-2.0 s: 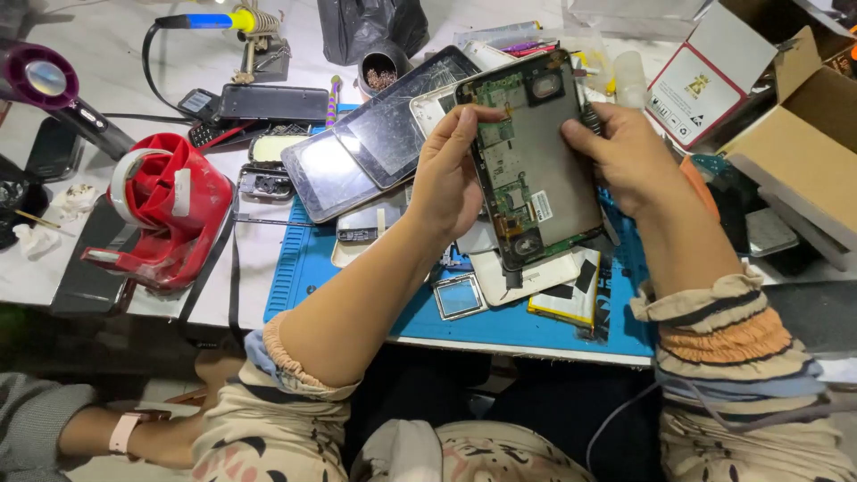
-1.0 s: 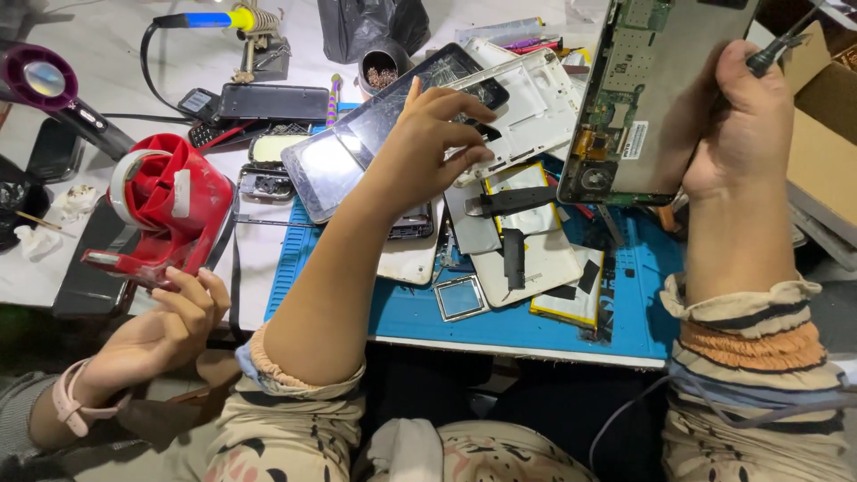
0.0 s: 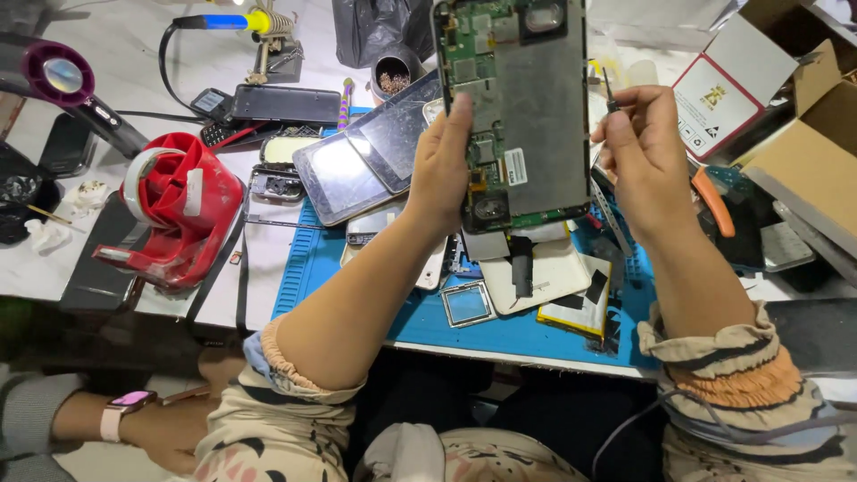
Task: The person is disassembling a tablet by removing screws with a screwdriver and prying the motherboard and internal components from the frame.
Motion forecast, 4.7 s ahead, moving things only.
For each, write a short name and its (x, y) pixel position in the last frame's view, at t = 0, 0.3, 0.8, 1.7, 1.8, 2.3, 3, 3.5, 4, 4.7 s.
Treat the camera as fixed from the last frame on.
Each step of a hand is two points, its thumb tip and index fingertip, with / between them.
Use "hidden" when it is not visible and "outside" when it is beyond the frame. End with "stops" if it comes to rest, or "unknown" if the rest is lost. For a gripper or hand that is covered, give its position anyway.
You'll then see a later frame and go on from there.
opened tablet with green motherboard: (520, 107) (455, 74) (436, 75) (433, 83) (425, 78) (424, 70) (419, 76) (437, 88) (433, 84) (410, 77)
dark grey precision screwdriver: (615, 114) (572, 156) (525, 197) (527, 197) (528, 195) (533, 190) (619, 167) (617, 234) stops
small red screwdriver: (585, 212) (585, 212) (585, 212) (585, 212) (585, 212) (585, 212) (585, 212) (581, 208) (587, 166) (515, 173)
left hand: (463, 100)/(495, 121) (374, 83)/(392, 76) (362, 82)/(381, 78) (344, 86)/(412, 81) (334, 84)/(404, 75) (359, 126)/(379, 95) (350, 90)/(365, 96) (371, 90)/(391, 91) (366, 88)/(382, 98) (337, 90)/(354, 94)
right hand: (617, 113)/(616, 103) (568, 155)/(568, 142) (521, 194)/(517, 185) (518, 185)/(516, 177) (521, 181)/(519, 175) (521, 184)/(512, 186) (613, 179)/(628, 173) (584, 218)/(598, 209) (627, 176)/(626, 190) (551, 180)/(542, 173)

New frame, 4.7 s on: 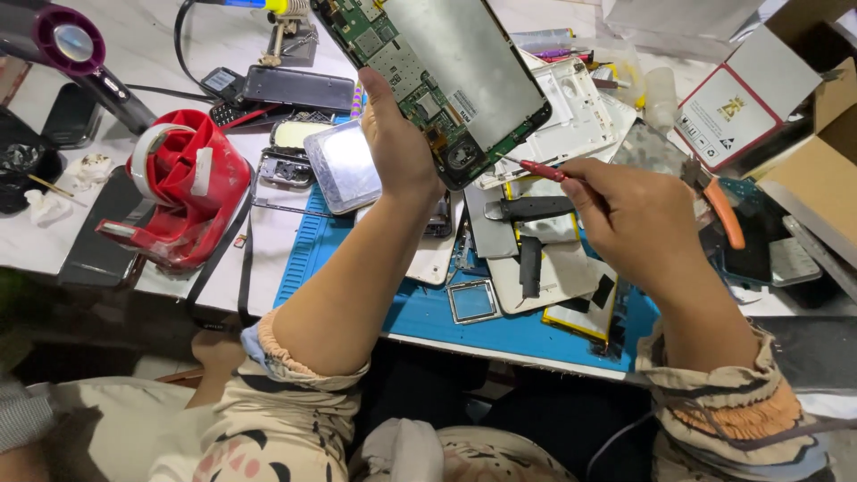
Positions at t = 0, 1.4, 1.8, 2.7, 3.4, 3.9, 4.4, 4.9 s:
opened tablet with green motherboard: (433, 67) (416, 65) (422, 66) (432, 77) (431, 73) (468, 84) (536, 132) (543, 135)
small red screwdriver: (542, 170) (518, 174) (503, 193) (504, 190) (506, 186) (532, 198) (646, 193) (670, 230)
left hand: (361, 76)/(372, 82) (344, 84)/(350, 77) (348, 76)/(363, 84) (361, 85)/(397, 74) (359, 88)/(409, 74) (385, 92)/(436, 66) (450, 121)/(486, 120) (449, 123)/(471, 129)
right hand: (570, 181)/(560, 174) (540, 189)/(529, 179) (526, 203)/(518, 193) (523, 205)/(510, 205) (528, 198)/(511, 197) (558, 206)/(545, 199) (662, 216)/(633, 200) (679, 240)/(641, 235)

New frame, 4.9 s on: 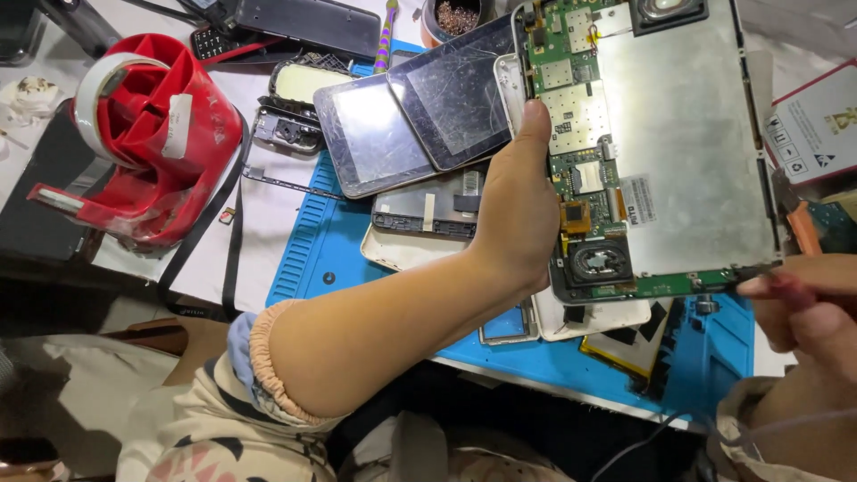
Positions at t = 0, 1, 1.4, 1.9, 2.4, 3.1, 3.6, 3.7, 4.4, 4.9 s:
opened tablet with green motherboard: (649, 141) (575, 84) (586, 99) (628, 156) (628, 157) (626, 162) (624, 159) (622, 158) (614, 154) (618, 128)
dark grey precision screwdriver: (704, 300) (739, 224) (803, 273) (779, 318) (740, 307) (704, 294) (710, 286) (711, 273) (781, 277) outside
small red screwdriver: (790, 289) (677, 283) stops
left hand: (530, 110)/(539, 112) (488, 54)/(483, 44) (496, 63)/(496, 59) (552, 118)/(550, 120) (550, 120)/(552, 119) (550, 132)/(557, 138) (549, 124)/(550, 131) (549, 123)/(547, 131) (542, 120)/(540, 127) (552, 98)/(548, 93)
right hand: (798, 303)/(736, 280) (746, 239)/(756, 237) (783, 279)/(795, 252) (690, 290)/outside (655, 309)/(800, 282) (644, 305)/(757, 262) (622, 297)/(779, 292) (635, 288)/(777, 279) (698, 284)/outside outside

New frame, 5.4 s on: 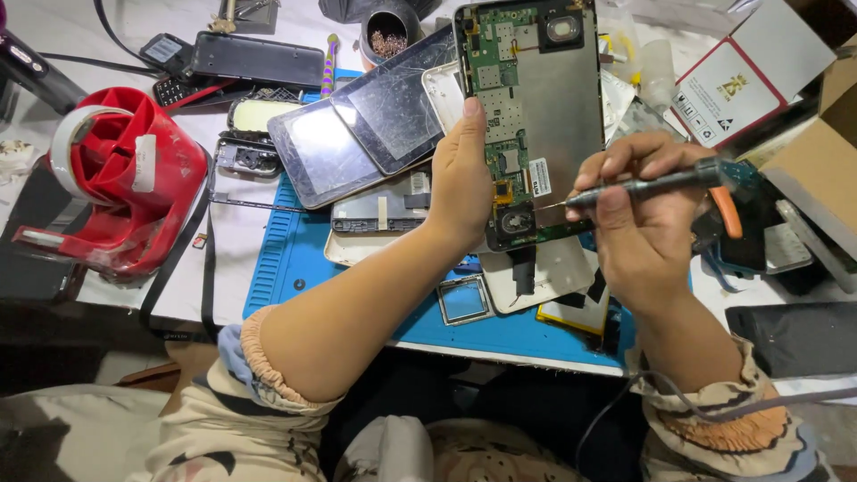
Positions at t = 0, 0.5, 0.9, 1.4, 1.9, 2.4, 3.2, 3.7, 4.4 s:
opened tablet with green motherboard: (533, 120) (552, 124) (546, 123) (559, 129) (551, 126) (556, 112) (607, 133) (618, 170) (520, 71)
dark grey precision screwdriver: (643, 187) (635, 179) (631, 180) (611, 188) (714, 143) hidden hidden hidden (621, 212)
left hand: (474, 104)/(504, 101) (490, 113)/(476, 166) (486, 111)/(479, 163) (493, 114)/(486, 166) (483, 101)/(532, 107) (476, 100)/(497, 145) (516, 142)/(500, 183) (534, 162)/(513, 205) (491, 80)/(482, 107)
right hand: (609, 182)/(649, 175) (595, 188)/(639, 174) (593, 190)/(632, 172) (570, 206)/(605, 183) (679, 141)/(722, 126) (634, 212)/(639, 212) (667, 149)/(731, 93) (669, 111)/(724, 79) (650, 209)/(649, 207)

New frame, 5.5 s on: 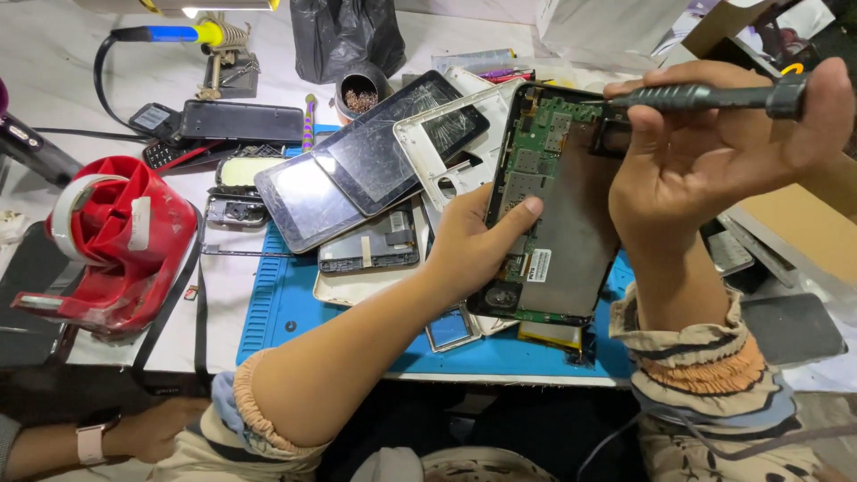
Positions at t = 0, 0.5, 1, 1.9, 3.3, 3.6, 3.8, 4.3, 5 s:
opened tablet with green motherboard: (560, 204) (560, 205) (566, 214) (564, 219) (560, 229) (554, 234) (553, 236) (552, 235) (503, 177)
dark grey precision screwdriver: (710, 98) (702, 103) (674, 107) (675, 87) (638, 90) (614, 93) (616, 84) (647, 79) (534, 170)
left hand: (533, 202)/(524, 221) (538, 207)/(531, 222) (544, 212)/(531, 233) (543, 209)/(542, 217) (541, 208)/(536, 228) (533, 204)/(536, 219) (533, 207)/(535, 219) (532, 205)/(516, 231) (471, 156)/(470, 180)
right hand: (646, 109)/(818, 92) (644, 115)/(800, 93) (618, 123)/(738, 87) (652, 108)/(755, 44) (625, 110)/(694, 48) (596, 108)/(650, 58) (602, 95)/(655, 37) (619, 89)/(702, 35) (497, 221)/(537, 132)

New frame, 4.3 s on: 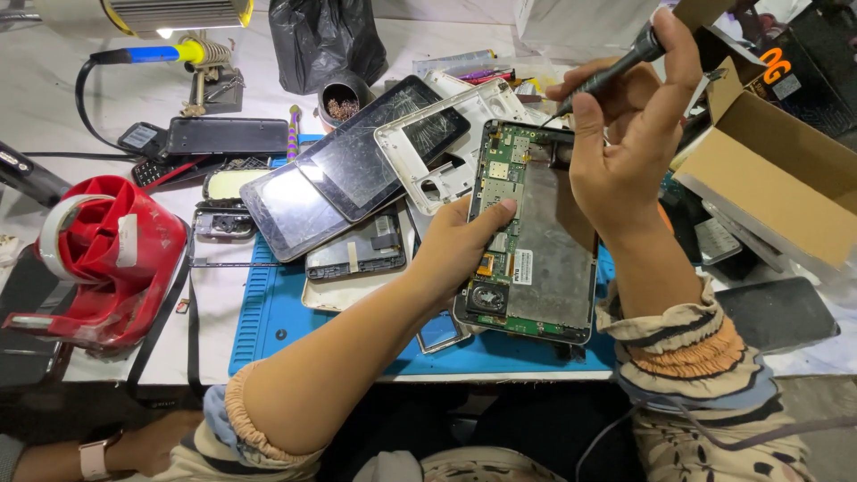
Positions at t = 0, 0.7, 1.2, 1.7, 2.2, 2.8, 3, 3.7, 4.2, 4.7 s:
opened tablet with green motherboard: (533, 232) (482, 177) (488, 178) (491, 179) (486, 163) (497, 179) (501, 179) (486, 172) (470, 168) (466, 169)
dark grey precision screwdriver: (609, 74) (505, 169) (501, 161) (526, 152) (592, 180) (593, 118) (546, 161) (492, 225) (484, 242) (462, 240)
left hand: (511, 203)/(498, 229) (449, 158)/(450, 182) (454, 161)/(465, 179) (452, 159)/(436, 199) (414, 149)/(460, 152) (422, 161)/(455, 163) (424, 162)/(442, 160) (420, 160)/(462, 182) (403, 162)/(420, 155) (399, 163)/(413, 165)
right hand: (584, 85)/(653, 28) (473, 220)/(505, 131) (477, 198)/(507, 116) (505, 169)/(543, 101) (578, 151)/(574, 150) (600, 112)/(599, 66) (525, 184)/(567, 96) (472, 256)/(522, 209) (444, 261)/(519, 239) (449, 250)/(479, 224)

